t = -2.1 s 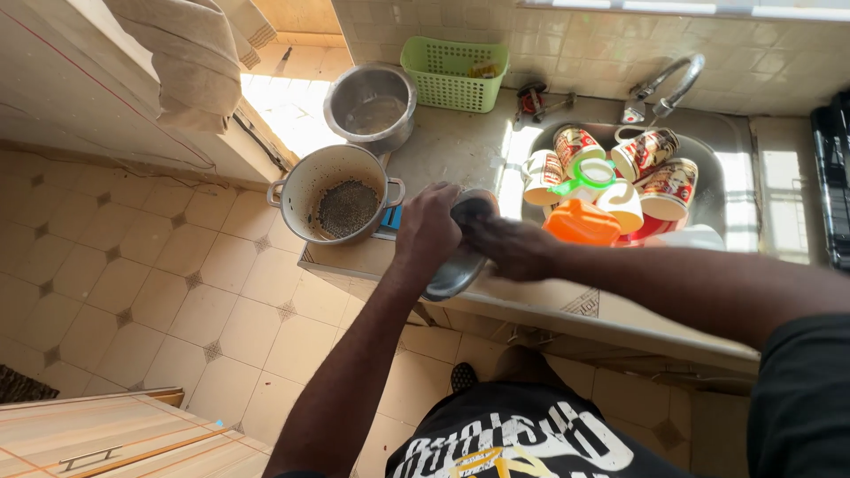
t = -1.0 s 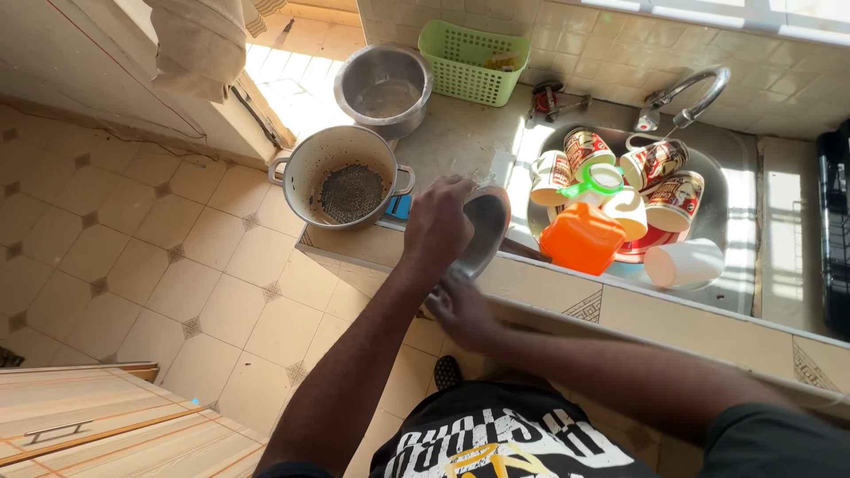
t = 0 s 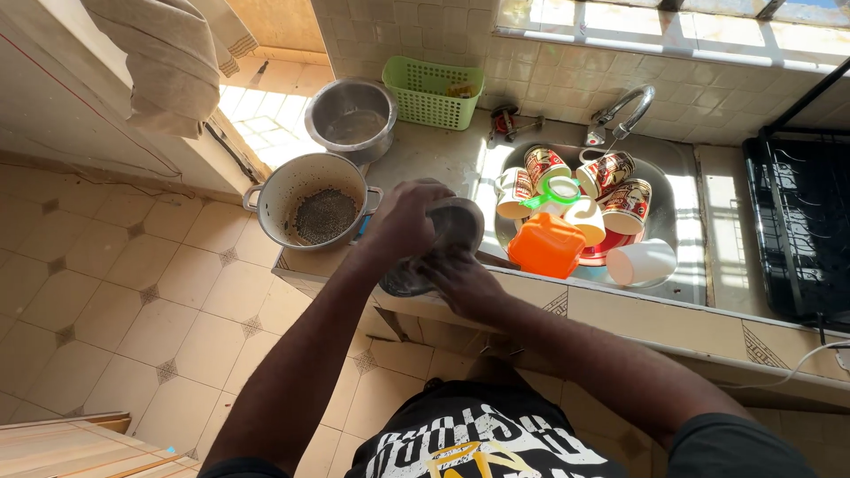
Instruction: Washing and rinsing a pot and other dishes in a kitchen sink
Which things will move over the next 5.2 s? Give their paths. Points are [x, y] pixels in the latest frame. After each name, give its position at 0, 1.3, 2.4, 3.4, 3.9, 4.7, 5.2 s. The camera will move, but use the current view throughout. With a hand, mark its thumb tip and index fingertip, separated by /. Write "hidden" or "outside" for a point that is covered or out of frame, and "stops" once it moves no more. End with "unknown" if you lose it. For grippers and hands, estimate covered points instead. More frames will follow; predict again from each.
shallow steel bowl: [442, 239] [447, 240] [447, 242] [457, 235] [444, 238] [437, 266] [439, 272]
purple scrubbing cloth: hidden hidden hidden hidden hidden [457, 288] [442, 270]
left hand: [422, 217]/[457, 190] [416, 219]/[441, 199] [416, 225]/[439, 201] [418, 233]/[449, 196] [402, 238]/[422, 199] [401, 268]/[391, 245] [401, 280]/[397, 251]
right hand: [435, 289]/[421, 267] [420, 314]/[413, 276] [401, 304]/[397, 305] [416, 308]/[423, 275] [438, 306]/[422, 287] [462, 283]/[444, 279] [454, 264]/[453, 255]

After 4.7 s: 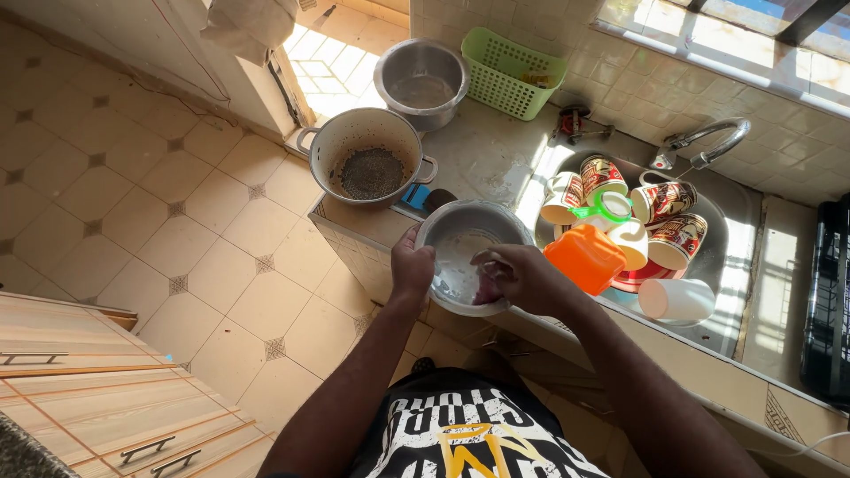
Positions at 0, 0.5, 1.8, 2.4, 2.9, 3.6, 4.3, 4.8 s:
shallow steel bowl: [471, 255] [475, 262] [488, 263] [490, 262] [491, 263] [494, 267] [489, 266] [506, 250]
purple scrubbing cloth: [490, 283] [474, 261] hidden hidden [497, 281] [492, 302] [553, 262] [608, 237]
left hand: [437, 248]/[430, 223] [435, 260]/[437, 231] [438, 267]/[440, 237] [441, 255]/[441, 227] [450, 251]/[455, 223] [445, 253]/[457, 222] [476, 328]/[480, 311] [484, 234]/[491, 260]
right hand: [496, 278]/[479, 270] [488, 257]/[489, 248] [462, 281]/[458, 288] [466, 257]/[473, 252] [504, 284]/[509, 278] [499, 311]/[496, 308] [574, 263]/[564, 251] [604, 236]/[617, 231]

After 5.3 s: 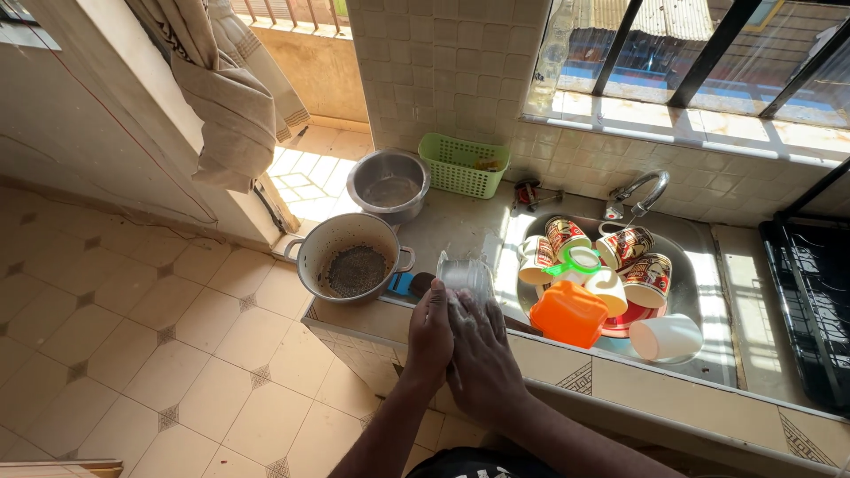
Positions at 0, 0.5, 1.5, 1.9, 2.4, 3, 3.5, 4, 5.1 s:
shallow steel bowl: [464, 291] [476, 325] [503, 304] [478, 294] [482, 303] [474, 296] [463, 269] [466, 258] [504, 257]
purple scrubbing cloth: hidden hidden [471, 289] [476, 324] [544, 267] [502, 233] [498, 211] [493, 204] [500, 278]
left hand: [435, 283]/[463, 300] [463, 310]/[465, 339] [442, 295]/[474, 292] [413, 296]/[440, 285] [412, 297]/[441, 282] [416, 284]/[443, 275] [413, 260]/[438, 247] [416, 250]/[444, 240] [522, 310]/[492, 317]
right hand: [446, 359]/[446, 306] [482, 278]/[487, 293] [477, 347]/[460, 306] [482, 363]/[474, 338] [546, 318]/[542, 279] [515, 275]/[508, 237] [498, 268]/[499, 216] [483, 271]/[491, 212] [511, 269]/[506, 274]

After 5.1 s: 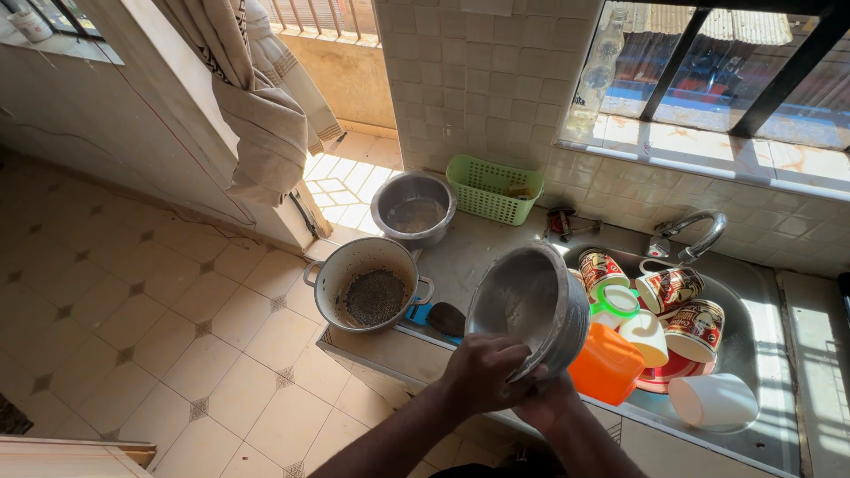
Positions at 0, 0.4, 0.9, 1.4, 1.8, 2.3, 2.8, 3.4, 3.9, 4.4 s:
shallow steel bowl: [527, 309] [470, 236] [409, 174] [410, 192] stops
two-handled pot with burnt bottom: [368, 283] [368, 283] [368, 283] [368, 283] [368, 283] [375, 283] [449, 268] [455, 319] [456, 327] [459, 320]
purple scrubbing cloth: [525, 323] [526, 339] [569, 371] [563, 377] [559, 383] [563, 384] [564, 388] [506, 350] hidden hidden
left hand: [545, 369]/[511, 371] [486, 280]/[478, 278] [422, 191]/[419, 191] [402, 225]/[386, 206] [338, 275]/[310, 267] [333, 282]/[313, 284] [458, 292]/[449, 293] [437, 314]/[433, 310] [433, 346]/[426, 358] [425, 343]/[428, 317]
right hand: [537, 313]/[531, 318] [550, 326]/[521, 322] [588, 359]/[562, 353] [584, 366]/[562, 360] [570, 374]/[562, 360] [577, 376]/[563, 363] [577, 381]/[566, 364] [515, 360]/[505, 338] [447, 406]/[433, 391] [439, 407]/[430, 372]

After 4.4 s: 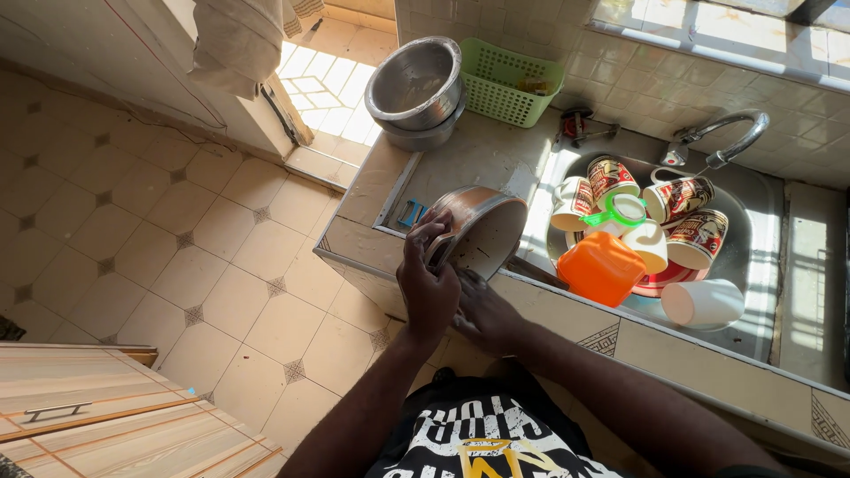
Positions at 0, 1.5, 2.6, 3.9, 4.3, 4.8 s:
two-handled pot with burnt bottom: [475, 234] [478, 231] [467, 250] [438, 245] [425, 257] [451, 261]
left hand: [439, 258]/[445, 230] [444, 251]/[456, 227] [419, 274]/[443, 219] [389, 257]/[382, 220] [374, 251]/[380, 211] [402, 264]/[394, 261]
right hand: [446, 319]/[436, 286] [464, 303]/[460, 254] [423, 334]/[408, 297] [394, 329]/[405, 305] [442, 327]/[430, 311] [476, 303]/[455, 264]

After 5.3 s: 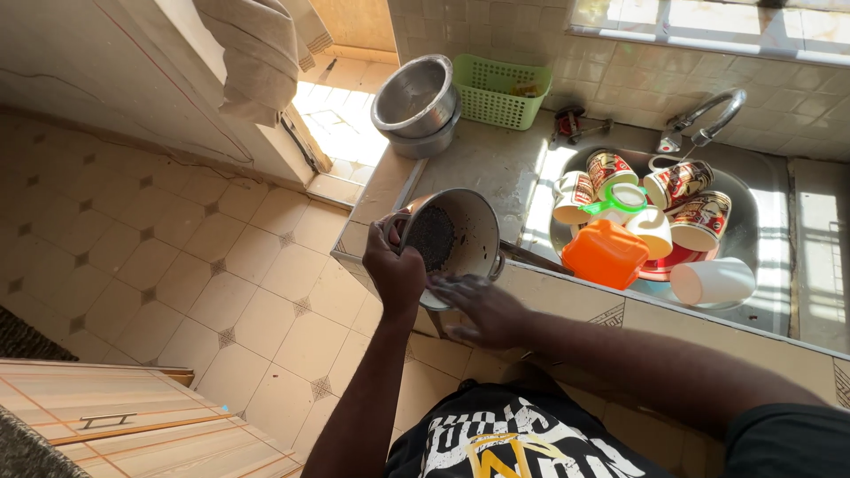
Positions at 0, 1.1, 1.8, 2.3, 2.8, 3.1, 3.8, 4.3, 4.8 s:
two-handled pot with burnt bottom: [449, 246] [448, 248] [473, 240] [481, 238] [479, 239] [479, 245] [484, 245] [466, 253] [478, 236]
left hand: [401, 254]/[395, 250] [419, 256]/[421, 210] [445, 281]/[461, 219] [451, 282]/[463, 220] [450, 286]/[459, 229] [454, 272]/[449, 233] [480, 237]/[473, 195] [459, 213]/[474, 201] [425, 218]/[427, 214]
right hand: [444, 330]/[432, 292] [447, 316]/[423, 299] [482, 297]/[479, 238] [474, 332]/[449, 297] [452, 326]/[446, 294] [459, 329]/[441, 314] [440, 327]/[440, 313] [438, 348]/[431, 301] [485, 288]/[477, 259]

